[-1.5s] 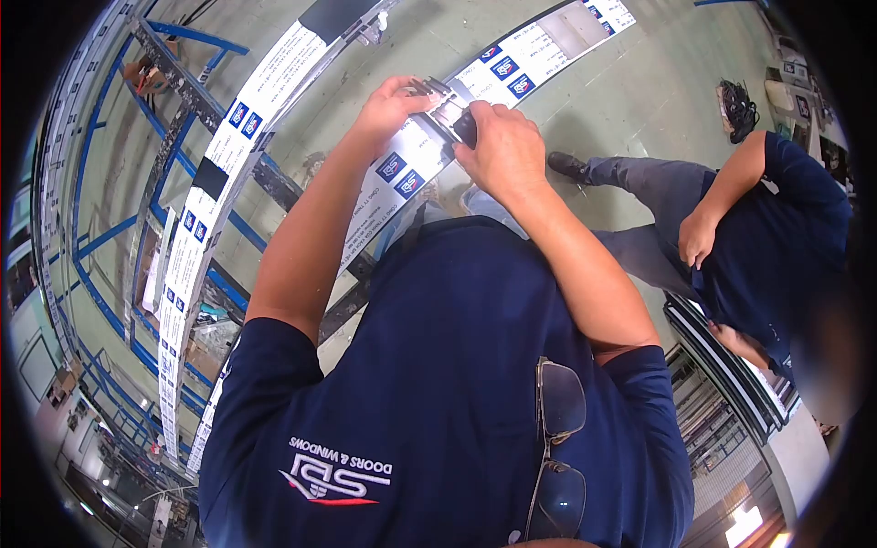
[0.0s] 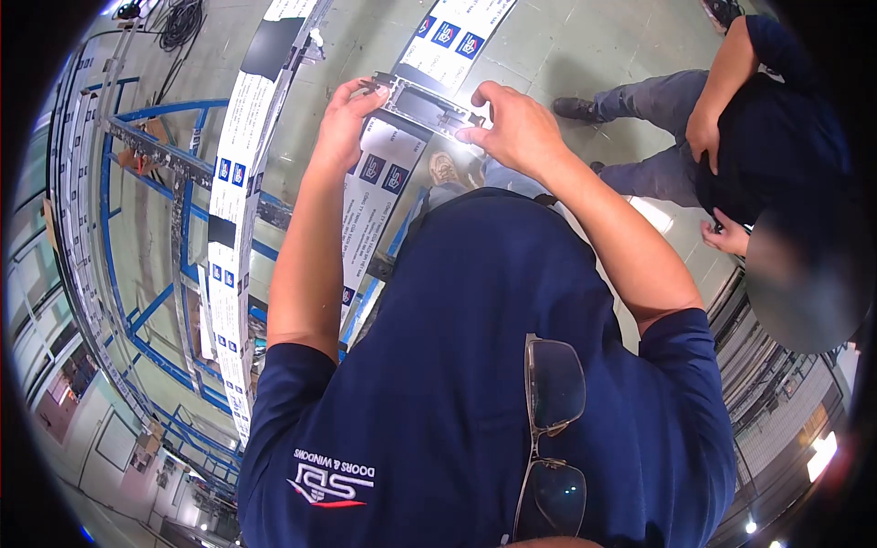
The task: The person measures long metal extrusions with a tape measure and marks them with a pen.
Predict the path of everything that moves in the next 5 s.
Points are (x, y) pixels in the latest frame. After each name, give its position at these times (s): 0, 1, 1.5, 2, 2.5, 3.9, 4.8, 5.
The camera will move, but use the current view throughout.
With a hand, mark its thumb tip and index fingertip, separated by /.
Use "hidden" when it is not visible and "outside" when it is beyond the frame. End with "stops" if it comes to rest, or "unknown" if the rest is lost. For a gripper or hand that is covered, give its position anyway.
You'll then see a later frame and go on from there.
short aluminium profile section: (429, 108) (428, 109) (429, 110) (428, 110) (425, 108) (424, 110) (424, 107) (405, 95)
right hand: (466, 134)/(485, 105) (471, 136)/(485, 115) (474, 136)/(489, 117) (471, 136)/(484, 121) (468, 130)/(482, 106) (473, 135)/(477, 143) (474, 109)/(488, 84) (418, 120)/(434, 77)

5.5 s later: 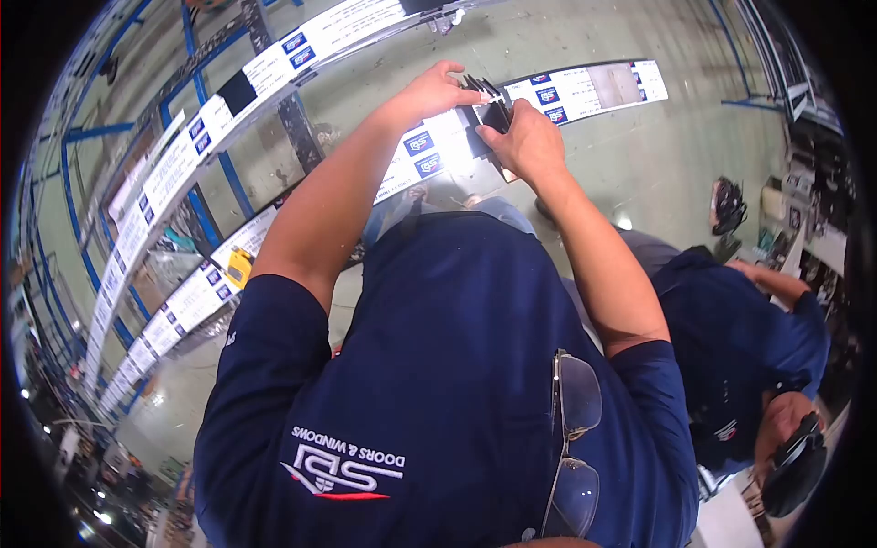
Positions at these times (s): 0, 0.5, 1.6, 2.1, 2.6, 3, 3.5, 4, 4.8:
short aluminium profile section: (493, 121) (490, 132) (490, 101) (486, 98) (490, 96) (489, 97) (493, 95) (489, 95) (492, 128)
stained translucent plastic card: hidden hidden hidden hidden hidden hidden hidden (393, 414) (360, 294)
left hand: (487, 99)/(460, 71) (442, 187)/(412, 171) (423, 455)/(427, 456) (426, 417)/(433, 423) (459, 415)/(461, 422) (408, 427)/(404, 431) (412, 422)/(403, 426) (394, 415)/(393, 419) (348, 310)/(339, 280)
right hand: (484, 132)/(516, 123) (478, 130)/(515, 116) (480, 99)/(519, 101) (480, 100)/(517, 103) (494, 98)/(529, 102) (481, 109)/(513, 113) (489, 104)/(521, 106) (488, 98)/(520, 98) (478, 127)/(515, 117)

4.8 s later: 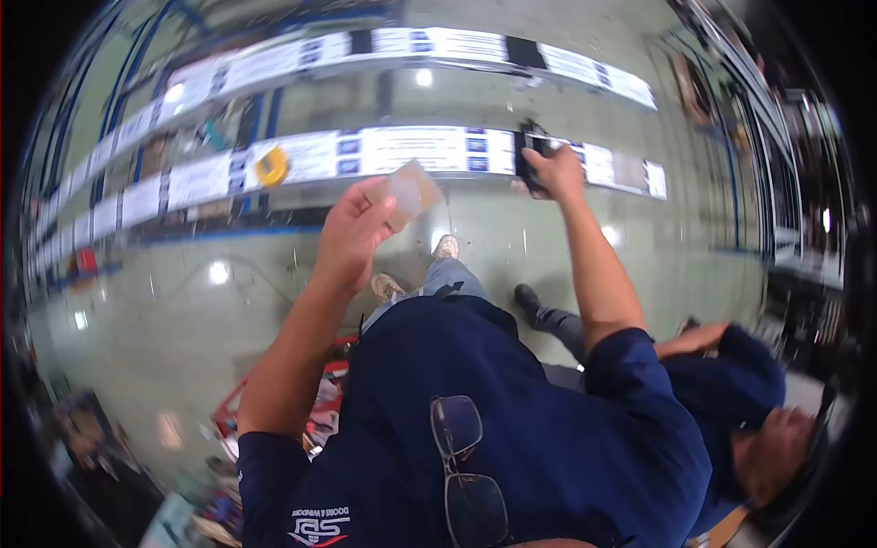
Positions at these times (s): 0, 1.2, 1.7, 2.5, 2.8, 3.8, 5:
stained translucent plastic card: (407, 195) (489, 118) (306, 286) hidden hidden hidden hidden
frosted plastic card: (629, 171) (629, 171) (629, 171) (629, 171) (629, 171) (629, 171) (568, 166)
left hand: (392, 198)/(392, 178) (475, 104)/(467, 102) (291, 288)/(288, 285) (347, 268)/(323, 259) (530, 147)/(517, 108) (535, 135)/(525, 113) (537, 138)/(520, 111)
right hand: (526, 151)/(553, 159) (529, 154)/(552, 158) (525, 154)/(553, 162) (524, 154)/(545, 163) (530, 153)/(556, 160) (587, 159)/(605, 165) (585, 184)/(589, 161)

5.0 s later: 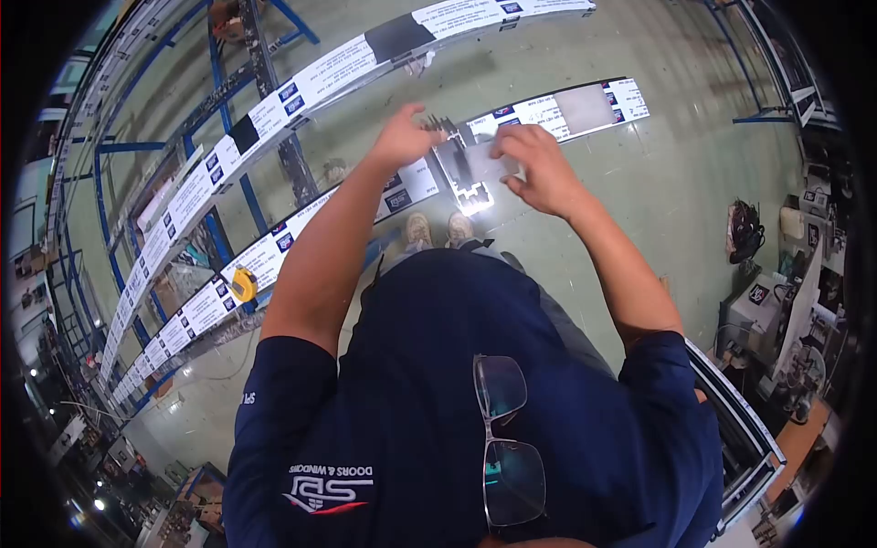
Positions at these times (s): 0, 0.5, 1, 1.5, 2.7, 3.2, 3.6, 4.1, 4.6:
frosted plastic card: (488, 160) (451, 157) (452, 155) (451, 154) (451, 150) (436, 148) (417, 139) (418, 145) (428, 143)
frosted plastic card: (585, 108) (585, 108) (585, 108) (585, 108) (583, 104) (585, 121) (517, 213) (472, 189) (469, 193)
left hand: (445, 137)/(421, 110) (444, 136)/(417, 108) (443, 137)/(417, 109) (444, 135)/(420, 103) (440, 154)/(405, 99) (441, 150)/(417, 94) (441, 151)/(417, 105) stops
right hand: (511, 177)/(501, 153) (467, 182)/(462, 151) (439, 179)/(461, 144) (439, 180)/(457, 150) (560, 119)/(606, 92) (596, 120)/(634, 131) (512, 219)/(515, 217) (455, 197)/(459, 179) (453, 200)/(460, 176)

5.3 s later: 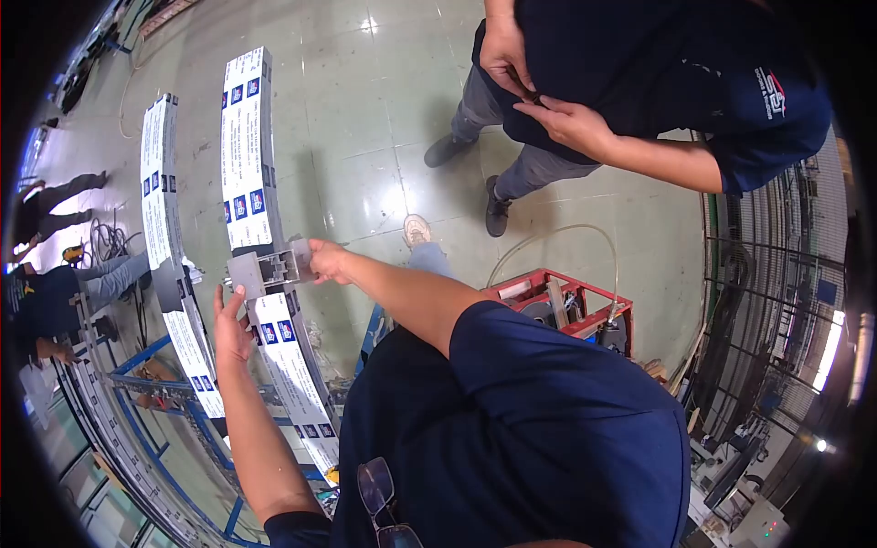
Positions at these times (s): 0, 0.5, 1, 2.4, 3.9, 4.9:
frosted plastic card: (302, 259) hidden hidden (452, 253) (426, 275) (353, 270)
right hand: (306, 271)/(292, 251) (296, 258)/(290, 254) (320, 277)/(310, 269) (463, 253)/(454, 238) (423, 263)/(420, 252) (381, 261)/(376, 248)

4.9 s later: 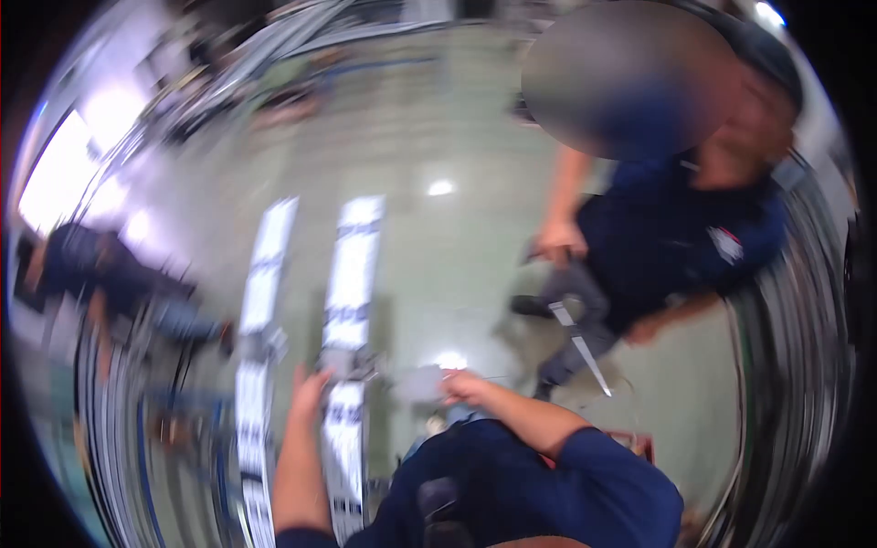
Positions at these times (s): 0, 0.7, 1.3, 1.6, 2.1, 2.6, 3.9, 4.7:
frosted plastic card: (418, 384) (389, 370) (383, 379) (388, 388) (379, 382) stops
right hand: (437, 386)/(434, 377) (387, 373)/(388, 366) (381, 378)/(375, 368) (386, 380)/(376, 368) (382, 377)/(378, 369) stops

